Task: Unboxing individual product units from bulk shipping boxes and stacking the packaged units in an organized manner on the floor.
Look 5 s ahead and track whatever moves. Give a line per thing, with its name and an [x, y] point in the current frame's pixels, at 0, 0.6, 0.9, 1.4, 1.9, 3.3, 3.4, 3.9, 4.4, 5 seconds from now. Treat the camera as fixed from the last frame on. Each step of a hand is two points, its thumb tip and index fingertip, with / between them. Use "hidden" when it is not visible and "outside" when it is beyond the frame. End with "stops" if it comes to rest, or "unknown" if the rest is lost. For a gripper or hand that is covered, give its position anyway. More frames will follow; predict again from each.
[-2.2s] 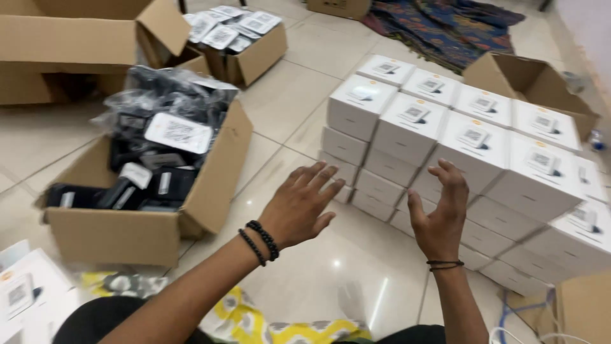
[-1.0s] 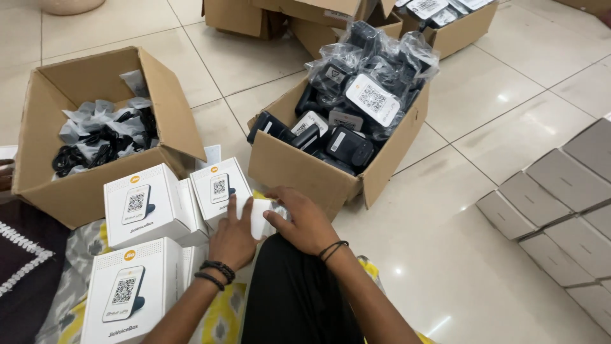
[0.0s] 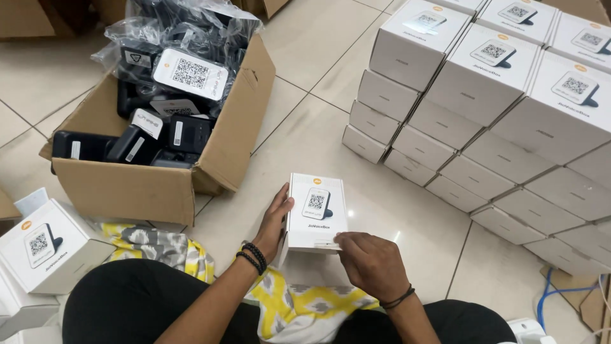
white product box: [314, 216] [328, 224] [326, 229] [325, 232] [312, 229] [305, 235] [304, 236] [296, 240] [297, 236] [287, 228]
left hand: [293, 199]/[290, 186] [307, 259]/[296, 262] [344, 281]/[338, 246] [337, 275]/[335, 252] [314, 234]/[321, 222] [298, 239]/[313, 219] [301, 244]/[311, 223] [304, 251]/[314, 218] [303, 246]/[316, 220] [263, 174]/[261, 152]
right hand: [342, 250]/[342, 242] [360, 242]/[360, 235] [358, 249]/[358, 244] [351, 228]/[379, 189] [341, 258]/[348, 224] [327, 266]/[337, 234] [326, 266]/[335, 233] [325, 264]/[329, 240] [323, 265]/[329, 238] [281, 201]/[289, 170]

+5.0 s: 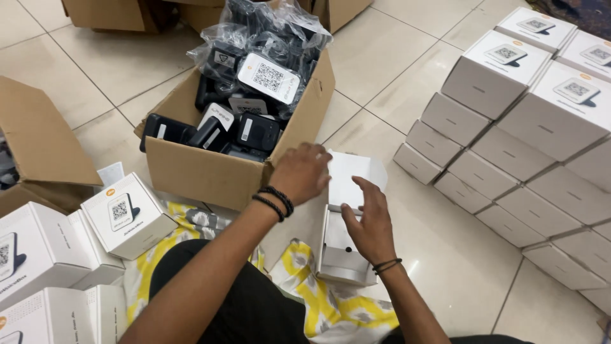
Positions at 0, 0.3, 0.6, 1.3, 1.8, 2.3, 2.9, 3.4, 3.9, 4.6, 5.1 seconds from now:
QR code speaker device: [268, 77] [268, 77] [269, 76] [305, 73] [385, 229] [365, 250] [351, 249] [351, 241] [348, 242] [358, 249] [359, 265]
left hand: [327, 179]/[327, 159] [277, 104]/[277, 102] [287, 89]/[286, 83] [294, 93]/[302, 78] [359, 232]/[357, 222] [359, 231]/[355, 218] [342, 227]/[327, 208] [339, 215]/[336, 208] [338, 217]/[331, 214] [345, 227]/[345, 230] [362, 230]/[356, 232]
right hand: [344, 207]/[355, 179] [276, 191]/[285, 164] [291, 229]/[295, 204] [381, 257]/[381, 242] [399, 207]/[414, 183] [387, 221]/[386, 214] [368, 236]/[377, 222] [364, 237]/[377, 220] [364, 236]/[375, 224] [367, 239]/[387, 220] [380, 234]/[371, 236]

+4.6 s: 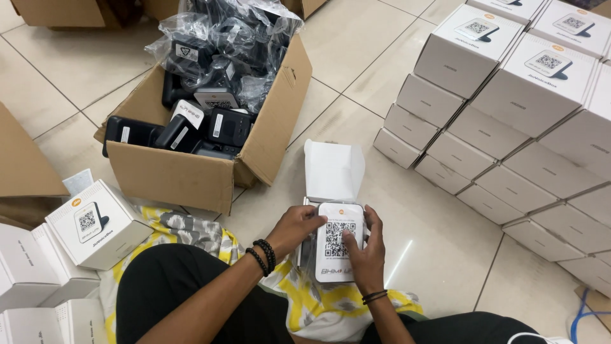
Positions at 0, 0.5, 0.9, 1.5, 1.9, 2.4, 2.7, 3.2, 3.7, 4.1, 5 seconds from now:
white product box: [325, 234] [325, 234] [325, 234] [331, 238] [328, 239] [330, 240] [331, 235] [331, 236] [331, 233] [335, 233] [333, 249]
QR code speaker device: [339, 241] [340, 258] [342, 259] [334, 241] [330, 240] [332, 239] [333, 234] [332, 233] [331, 233] [331, 246] hidden
left hand: [326, 219]/[327, 222] [340, 222]/[336, 224] [331, 219]/[333, 220] [318, 230]/[311, 215] [314, 220]/[302, 191] [319, 209]/[314, 203] [319, 214]/[316, 201] [313, 222]/[299, 194] [330, 162]/[308, 150] [312, 222]/[315, 199] [301, 230]/[312, 222]
right hand: [347, 230]/[367, 210] [360, 224]/[351, 227] [359, 229]/[354, 215] [343, 218]/[359, 203] [328, 273]/[349, 213] [331, 279]/[353, 215] [326, 272]/[364, 211] [327, 265]/[361, 212] [381, 166]/[366, 173] [359, 230]/[369, 203] [362, 295]/[356, 224]

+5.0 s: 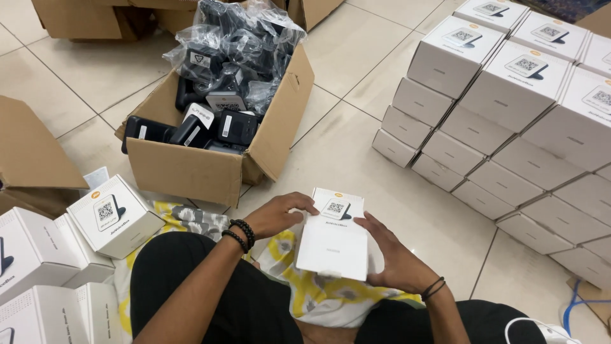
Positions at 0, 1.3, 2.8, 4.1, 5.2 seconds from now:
white product box: [333, 234] [364, 224] [446, 239] outside hidden
left hand: [303, 219]/[314, 213] [342, 213]/[331, 216] [433, 258]/[449, 203] outside [246, 129]/[237, 106]
right hand: [361, 279]/[355, 214] [396, 220]/[403, 199] [439, 269]/[475, 216] outside [330, 94]/[330, 56]

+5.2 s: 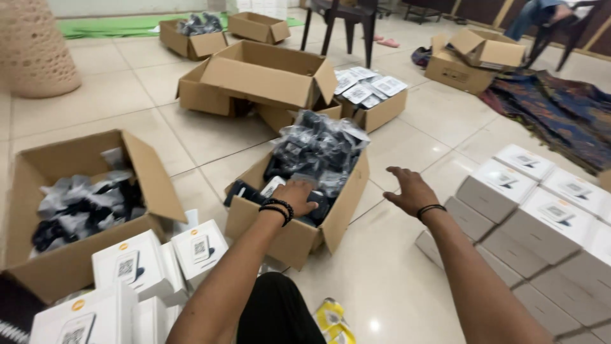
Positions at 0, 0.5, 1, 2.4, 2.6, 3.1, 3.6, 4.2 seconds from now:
white product box: [81, 320] [81, 320] [174, 256] [394, 296] [392, 299] [399, 306] [398, 310] [388, 315]
left hand: [316, 206]/[311, 187] [80, 265]/[54, 275] [129, 197]/[138, 227] [382, 268]/[380, 283] [379, 270]/[377, 282] [374, 284]/[370, 282] outside/[398, 339] [379, 339]/[385, 327]
right hand: [385, 195]/[390, 169] [156, 299]/[162, 289] [184, 259]/[195, 238] [399, 334]/[412, 291] [403, 341]/[401, 295] [435, 336]/[434, 323] [422, 336]/[421, 330] [417, 316]/[439, 297]

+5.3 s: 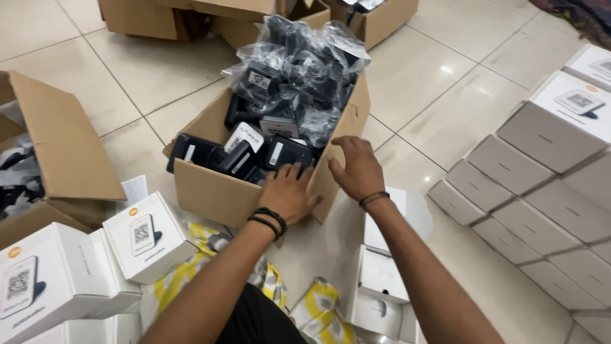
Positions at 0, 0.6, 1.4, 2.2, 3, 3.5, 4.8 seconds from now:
white product box: [384, 294] [384, 294] [384, 294] [384, 294] [384, 294] [384, 294] [389, 279]
QR code speaker device in plastic bag: [320, 126] [322, 123] [440, 327] [421, 318] [456, 330] [409, 313] [388, 278]
left hand: [320, 198]/[309, 167] [321, 192]/[313, 168] [430, 312]/[427, 289] [413, 288]/[408, 288] outside/[453, 316] [407, 290]/[398, 267] [375, 270]/[363, 241]
right hand: [332, 160]/[334, 141] [340, 100]/[347, 103] [496, 271]/[485, 255] [461, 318]/[468, 289] [504, 314]/[513, 309] [430, 294]/[417, 290] [375, 312]/[418, 270]

